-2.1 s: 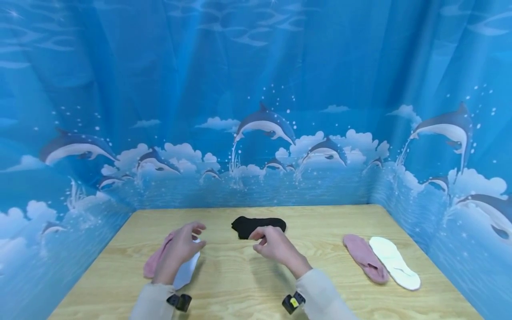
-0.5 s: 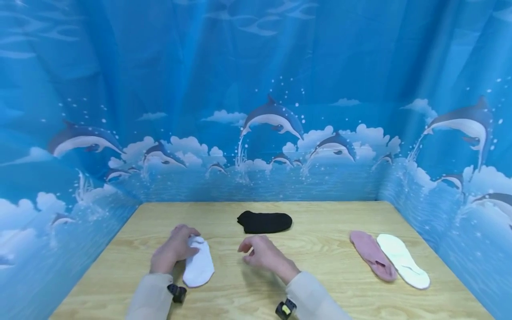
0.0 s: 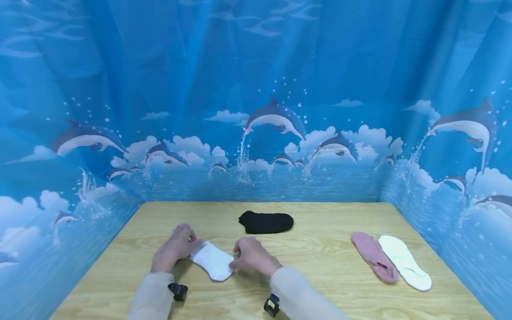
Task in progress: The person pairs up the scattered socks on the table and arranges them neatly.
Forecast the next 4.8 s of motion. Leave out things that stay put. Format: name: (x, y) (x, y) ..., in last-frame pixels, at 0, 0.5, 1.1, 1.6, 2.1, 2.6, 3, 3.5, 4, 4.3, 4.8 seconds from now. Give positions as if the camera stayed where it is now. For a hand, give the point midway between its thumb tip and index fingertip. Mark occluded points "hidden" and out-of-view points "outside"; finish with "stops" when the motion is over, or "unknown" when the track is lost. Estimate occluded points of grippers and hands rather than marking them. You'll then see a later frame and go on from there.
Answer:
white ankle sock: (212, 261) (214, 266) (225, 255) (236, 248) (247, 240) (255, 238) (259, 238) (263, 243) (266, 246) stops
left hand: (197, 244) (195, 250) (204, 248) (215, 244) (225, 232) (232, 232) (235, 234) (240, 241) (244, 241) (245, 244) (243, 246)
right hand: (232, 262) (233, 266) (243, 252) (256, 242) (269, 233) (275, 233) (277, 232) (280, 234) (286, 241) (287, 243) (287, 245)

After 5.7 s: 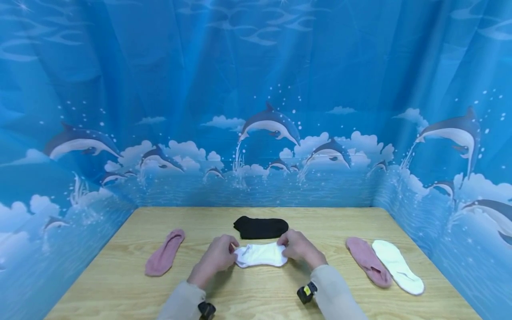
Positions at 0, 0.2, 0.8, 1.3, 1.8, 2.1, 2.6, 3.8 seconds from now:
left hand: (237, 253) (238, 252) (240, 258) (239, 259) (236, 256) (235, 255) (235, 253) (320, 259)
right hand: (282, 250) (282, 248) (279, 255) (278, 254) (277, 254) (277, 253) (276, 251) (383, 235)

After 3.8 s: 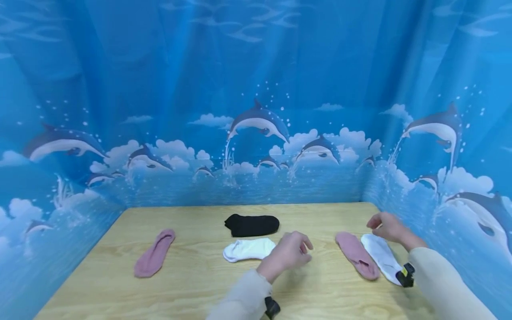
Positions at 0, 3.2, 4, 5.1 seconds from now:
white ankle sock: (384, 259) (379, 259) (325, 237) (282, 238)
left hand: (310, 255) (362, 268) (307, 234) (262, 233)
right hand: (371, 230) (385, 244) (339, 232) (303, 236)

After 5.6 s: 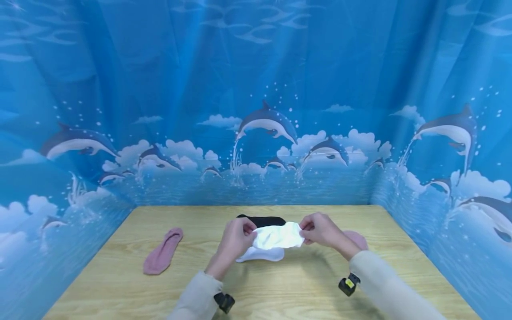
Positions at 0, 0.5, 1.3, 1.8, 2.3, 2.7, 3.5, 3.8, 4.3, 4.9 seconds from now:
white ankle sock: (278, 236) (270, 237) (258, 239) (257, 241) (256, 243) (257, 245) (256, 247) stops
left hand: (256, 234) (247, 234) (237, 234) (235, 236) (235, 237) (237, 238) (235, 241) (235, 241) (236, 241) (248, 249)
right hand: (299, 235) (291, 235) (281, 238) (279, 240) (279, 244) (279, 246) (280, 249) (280, 250) (280, 245) (271, 251)

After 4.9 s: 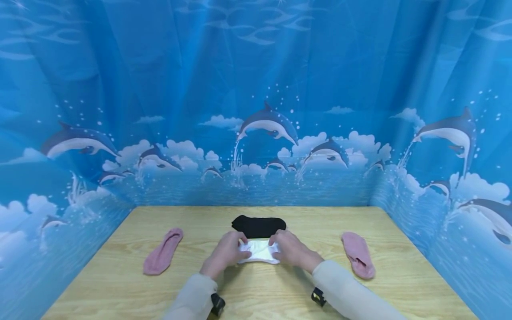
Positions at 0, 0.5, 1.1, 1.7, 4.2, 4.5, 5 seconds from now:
left hand: (249, 250) (248, 251) (248, 244) (288, 249) (348, 279) (342, 271) (332, 263)
right hand: (272, 252) (272, 254) (279, 246) (328, 238) (355, 241) stops

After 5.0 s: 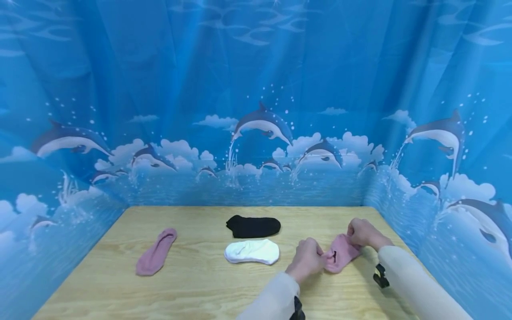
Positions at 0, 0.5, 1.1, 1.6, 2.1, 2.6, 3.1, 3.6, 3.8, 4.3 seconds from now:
pink ankle sock: (341, 253) (329, 246) (313, 244) (302, 247) (290, 249) (282, 255) (271, 265) (262, 276) (260, 278) (257, 282)
left hand: (325, 262) (310, 249) (293, 246) (279, 248) (266, 251) (257, 257) (245, 265) (237, 273) (235, 274) (232, 275)
right hand: (350, 241) (338, 237) (323, 232) (314, 237) (306, 239) (301, 247) (292, 256) (283, 268) (281, 270) (278, 274)

